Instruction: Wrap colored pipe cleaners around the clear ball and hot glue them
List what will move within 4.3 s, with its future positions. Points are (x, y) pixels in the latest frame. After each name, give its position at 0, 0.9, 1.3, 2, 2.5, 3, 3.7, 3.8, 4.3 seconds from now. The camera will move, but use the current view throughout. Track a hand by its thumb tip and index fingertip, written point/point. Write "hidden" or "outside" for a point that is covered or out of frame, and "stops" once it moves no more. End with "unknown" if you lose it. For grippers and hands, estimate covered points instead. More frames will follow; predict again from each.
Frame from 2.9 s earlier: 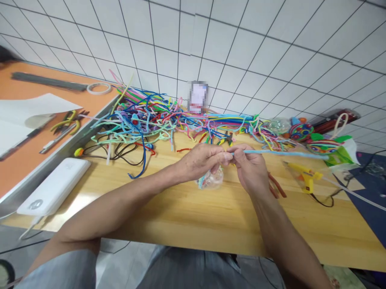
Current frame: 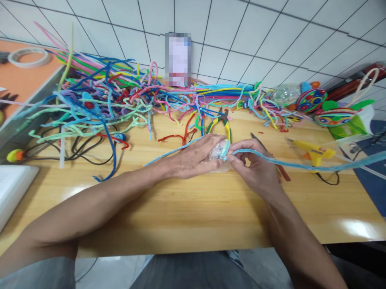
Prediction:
clear plastic ball: (219, 157) (220, 156) (221, 158) (219, 157) (217, 150) (213, 148) (213, 150) stops
light blue pipe cleaner: (302, 167) (269, 134) (257, 131) (257, 135) (251, 125) (248, 120) (236, 121) (242, 120) (237, 121)
left hand: (221, 164)/(230, 143) (220, 166)/(230, 146) (223, 164)/(233, 146) (218, 166)/(229, 146) (216, 161)/(219, 134) (214, 157)/(216, 135) (214, 158)/(216, 135) (214, 158)/(216, 135) (211, 155)/(218, 135)
right hand: (229, 155)/(230, 151) (226, 155)/(230, 140) (224, 157)/(228, 142) (225, 155)/(227, 143) (225, 157)/(226, 139) (224, 154)/(227, 136) (211, 162)/(213, 147) stops

